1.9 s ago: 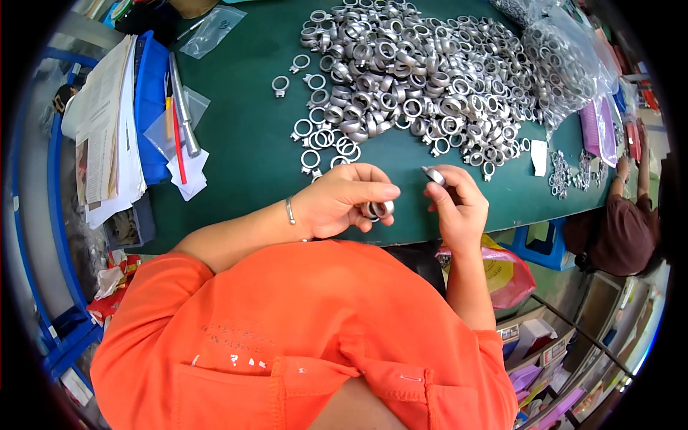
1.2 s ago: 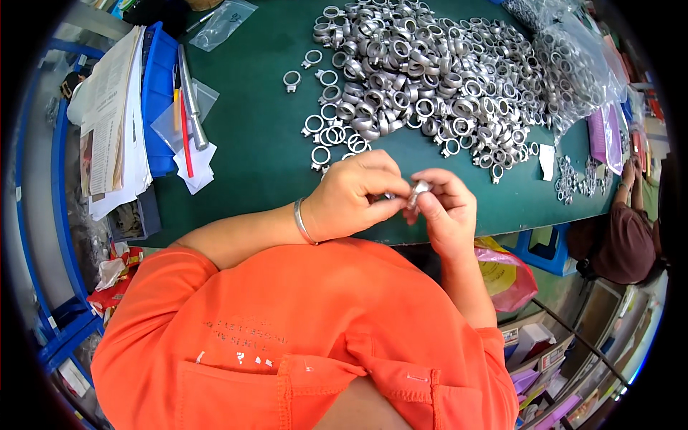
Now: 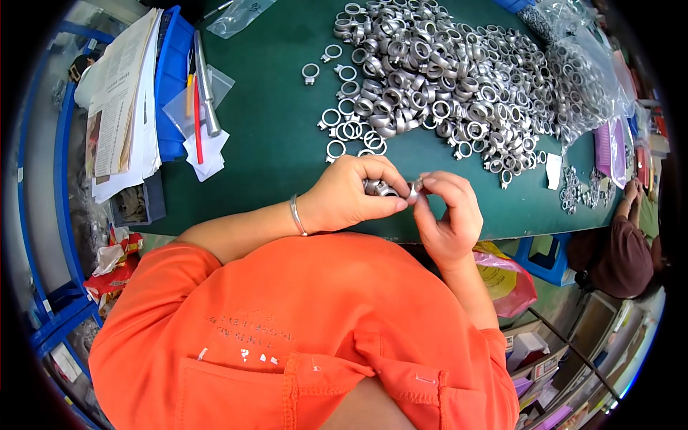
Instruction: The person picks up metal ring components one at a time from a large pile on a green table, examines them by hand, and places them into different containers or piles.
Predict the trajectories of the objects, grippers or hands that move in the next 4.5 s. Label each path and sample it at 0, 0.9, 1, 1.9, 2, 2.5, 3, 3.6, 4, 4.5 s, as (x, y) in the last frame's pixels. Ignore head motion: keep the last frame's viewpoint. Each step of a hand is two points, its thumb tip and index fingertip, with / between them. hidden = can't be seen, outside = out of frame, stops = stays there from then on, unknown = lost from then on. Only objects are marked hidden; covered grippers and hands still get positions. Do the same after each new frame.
handful of silver metal rings: (380, 188) (381, 191) (381, 191) (360, 171) (352, 172) (332, 170) (358, 181) stops
silver metal ring: hidden hidden hidden (385, 179) (385, 179) (384, 172) (393, 183) (399, 181) (403, 183) (404, 184)
left hand: (401, 204)/(402, 196) (402, 203)/(407, 198) (403, 206)/(410, 200) (379, 167)/(378, 167) (370, 166)/(370, 165) (345, 142)/(348, 146) (384, 200)/(385, 190) (386, 202)/(381, 189) (384, 201)/(383, 191) (386, 190)/(388, 186)
right hand: (423, 191)/(427, 181) (420, 194)/(410, 170) (423, 196)/(410, 170) unknown

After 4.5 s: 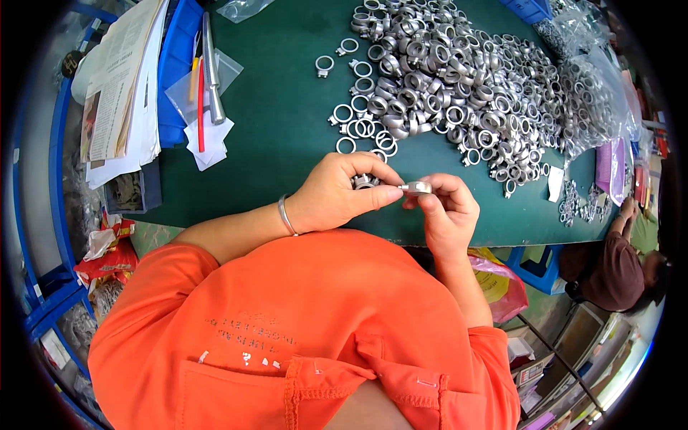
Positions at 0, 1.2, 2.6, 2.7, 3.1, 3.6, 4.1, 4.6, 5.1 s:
handful of silver metal rings: (364, 182) (366, 177) (363, 188) (362, 188) (346, 172) (343, 173) (372, 214) (360, 220) (356, 192)
silver metal ring: (416, 188) (408, 187) (392, 195) (387, 206) (380, 229) (411, 202) (435, 198) (399, 139) (438, 165)
left hand: (395, 192)/(397, 188) (395, 185)/(396, 184) (387, 185)/(380, 184) (387, 183)/(380, 182) (356, 145)/(355, 149) (353, 143)/(351, 146) (383, 176)/(402, 203) (374, 207)/(383, 211) (365, 172)/(374, 173)
right hand: (419, 199)/(422, 180) (411, 197)/(429, 185) (403, 180)/(409, 168) (399, 183)/(400, 172) (381, 231)/(397, 215) (412, 211)/(430, 195) (427, 197)/(417, 186) (397, 149)/(407, 138) (443, 161)/(433, 151)

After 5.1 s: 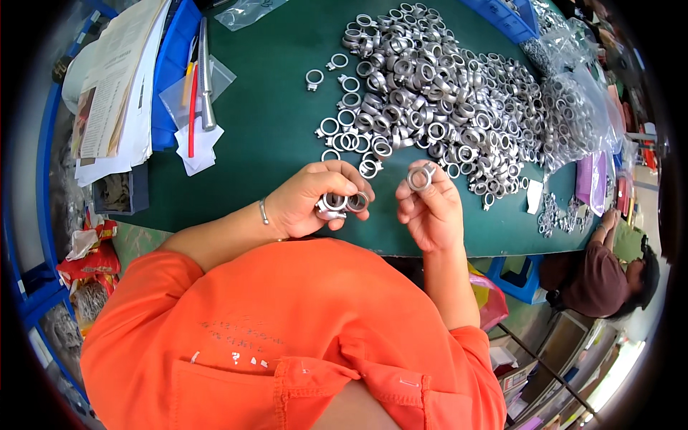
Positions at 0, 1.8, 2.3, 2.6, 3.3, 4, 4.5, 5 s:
handful of silver metal rings: (340, 203) (353, 200) (355, 202) (355, 211) (357, 206) (355, 212) (346, 195) (477, 249)
silver metal ring: (419, 178) (386, 185) (388, 187) (389, 190) (386, 194) (402, 189) hidden hidden
left hand: (349, 184)/(358, 185) (381, 193)/(379, 197) (382, 194)/(383, 198) (380, 187)/(385, 199) (372, 195)/(389, 186) (373, 206)/(380, 206) (362, 174)/(366, 176) (462, 215)/(472, 212)
right hand: (424, 175)/(414, 165) (392, 201)/(414, 173) (387, 208)/(416, 177) (394, 206)/(420, 174) (389, 210)/(419, 169) (417, 182)/(420, 174) (607, 133)/(605, 123) (500, 241)/(493, 236)

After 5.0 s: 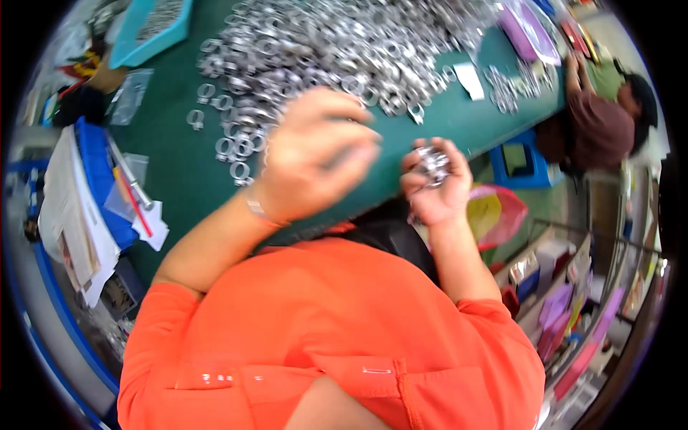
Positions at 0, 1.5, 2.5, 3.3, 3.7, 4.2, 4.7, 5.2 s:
silver metal ring: hidden (327, 156) (311, 177) (275, 186) (278, 195) (287, 205) hidden hidden
silver metal ring: hidden (301, 166) (301, 166) (309, 170) (310, 175) (304, 187) hidden hidden
silver metal ring: hidden (297, 148) (297, 148) (297, 148) (297, 148) (297, 148) (299, 159) (299, 171)
left hand: (360, 145)/(364, 136) (276, 168)/(279, 161) (305, 199)/(299, 184) (293, 177)/(294, 174) (302, 196)/(302, 188) (290, 178)/(308, 175) (289, 173)/(291, 168) (291, 179)/(293, 168)
right hand: (450, 143)/(439, 142) (324, 167)/(331, 151) (316, 190)/(326, 175) (317, 183)/(314, 170) (326, 169)/(314, 154) (312, 202)/(305, 200) (310, 172)/(312, 167) (305, 179)/(299, 161)

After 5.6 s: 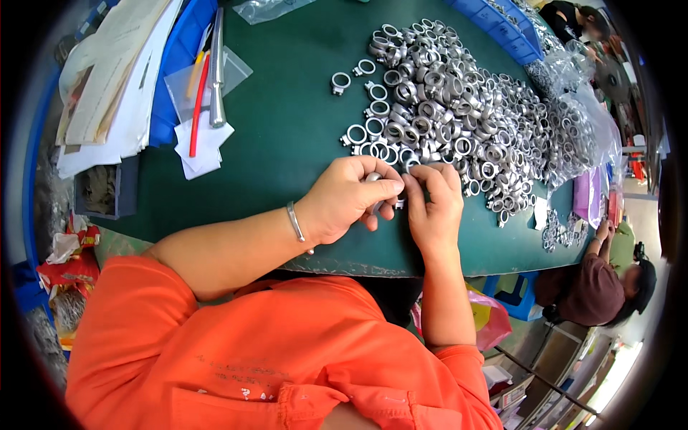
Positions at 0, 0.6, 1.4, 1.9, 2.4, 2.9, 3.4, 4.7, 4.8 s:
silver metal ring: (412, 166) (411, 186) hidden hidden hidden hidden hidden hidden hidden
silver metal ring: hidden hidden (416, 184) (411, 188) (399, 187) hidden hidden hidden hidden
handful of silver metal rings: (376, 188) (370, 188) (370, 190) (376, 194) (373, 200) (365, 176) (367, 205) (377, 207) (377, 209)
left hand: (399, 181)/(398, 184) (396, 193)/(396, 189) (394, 179)/(394, 178) (398, 201)/(403, 191) (391, 165)/(406, 181) (372, 154)/(396, 132) (406, 200)/(407, 202) (404, 188)/(405, 188) (407, 190)/(407, 191)
right hand: (411, 179)/(415, 171) (433, 181)/(417, 168) (419, 195)/(423, 192) (410, 201)/(421, 176) (419, 206)/(437, 187) (413, 201)/(421, 196) (404, 216)/(413, 206) (438, 171)/(433, 165) (433, 180)/(425, 171)

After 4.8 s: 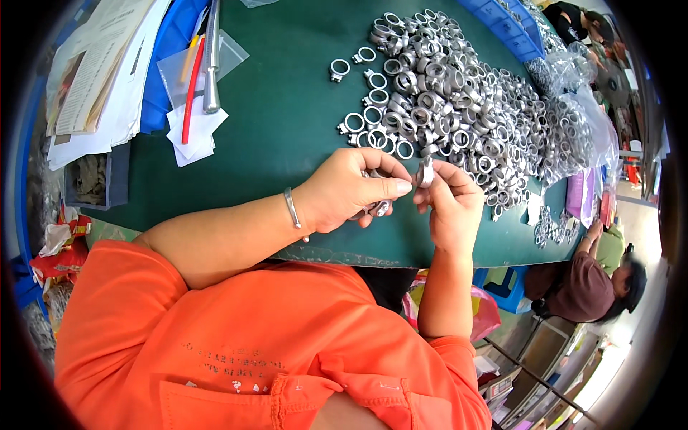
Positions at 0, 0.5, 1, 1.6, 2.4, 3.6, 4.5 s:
silver metal ring: (425, 173) (414, 188) hidden hidden hidden hidden hidden
handful of silver metal rings: (374, 200) (379, 188) (389, 184) (484, 316) hidden hidden hidden
left hand: (406, 183)/(405, 183) (402, 192)/(406, 187) (400, 214)/(406, 200) (381, 170)/(379, 171) (400, 47)/(388, 38) (409, 231)/(412, 226) (403, 222)/(405, 230)
right hand: (431, 172)/(424, 163) (421, 187)/(411, 173) (412, 159)/(385, 144) (501, 318)/(498, 311) (421, 162)/(430, 142) (444, 226)/(434, 210) (418, 209)/(427, 199)

